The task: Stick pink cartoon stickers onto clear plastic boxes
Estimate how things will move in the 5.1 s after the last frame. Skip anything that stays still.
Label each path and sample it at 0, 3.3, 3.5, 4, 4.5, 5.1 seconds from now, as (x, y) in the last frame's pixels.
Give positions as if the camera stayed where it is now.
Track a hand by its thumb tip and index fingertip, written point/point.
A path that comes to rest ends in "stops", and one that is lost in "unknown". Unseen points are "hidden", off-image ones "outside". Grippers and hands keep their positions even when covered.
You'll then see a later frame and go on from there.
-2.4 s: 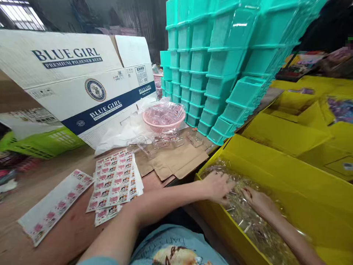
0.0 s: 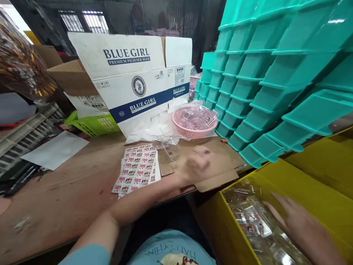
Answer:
partly used pink cartoon sticker sheet: (56, 149) (74, 152) (99, 157) (131, 169) (136, 169) (131, 176)
right hand: (262, 204)/(262, 196) (99, 150)/(104, 145) (109, 147)/(113, 147) (145, 160)/(142, 147) (145, 169)/(144, 161) (132, 192)/(129, 188)

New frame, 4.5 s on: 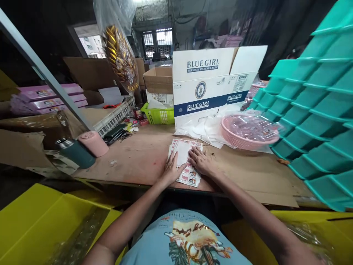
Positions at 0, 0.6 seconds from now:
left hand: (184, 165)/(177, 152) (172, 172)/(168, 159)
right hand: (190, 159)/(189, 153) (181, 171)/(178, 168)

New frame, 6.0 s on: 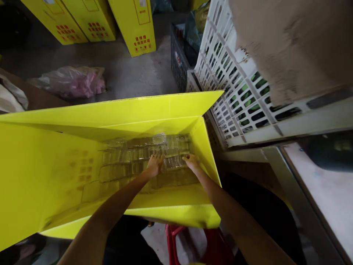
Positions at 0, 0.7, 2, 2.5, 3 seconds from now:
row of nested clear plastic boxes: (174, 161) outside hidden hidden outside
row of nested clear plastic boxes: hidden hidden hidden (179, 172) (198, 205)

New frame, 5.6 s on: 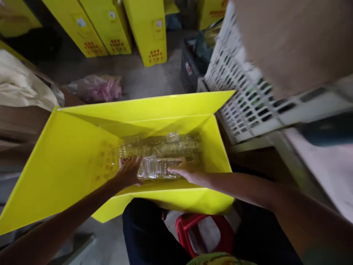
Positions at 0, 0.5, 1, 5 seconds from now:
row of nested clear plastic boxes: (160, 168) outside outside outside

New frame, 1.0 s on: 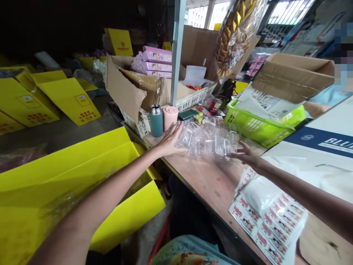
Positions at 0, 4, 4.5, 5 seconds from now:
clear plastic box: hidden hidden (148, 137) (186, 259)
left hand: (186, 149)/(185, 121) (196, 106)/(192, 106) (152, 138)/(158, 139) unknown

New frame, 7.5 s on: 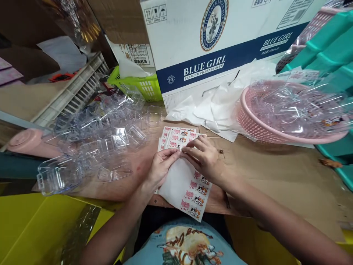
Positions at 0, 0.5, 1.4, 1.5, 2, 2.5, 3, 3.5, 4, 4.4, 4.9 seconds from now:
partly used pink cartoon sticker sheet: (185, 185) (183, 177) (157, 214) (157, 214) (157, 214) (157, 214) (157, 214) (157, 214) (157, 214) (157, 214) (155, 176)
clear plastic box: (114, 172) (114, 172) (117, 173) (112, 175) (121, 167) (161, 178) (164, 180) (163, 179) (162, 181) (169, 184) (276, 168)
pink cartoon sticker: (186, 153) (210, 125) (204, 148) (188, 152) (158, 174) (158, 190) (163, 184) (162, 183) (164, 183) (169, 189) hidden
left hand: (182, 154)/(181, 152) (178, 152)/(176, 143) (130, 185)/(123, 168) (112, 188)/(106, 173) (109, 169)/(116, 167) (160, 190)/(162, 182) (166, 191)/(168, 183) (166, 191)/(168, 182) (158, 181)/(163, 180) (172, 188)/(175, 185) (183, 184)/(178, 163)
right hand: (185, 154)/(181, 153) (211, 126)/(211, 131) (209, 151)/(208, 149) (200, 157)/(198, 153) (167, 197)/(164, 176) (181, 220)/(171, 194) (181, 209)/(173, 184) (179, 204)/(173, 182) (175, 202)/(171, 180) (181, 200)/(179, 173) (209, 163)/(215, 143)

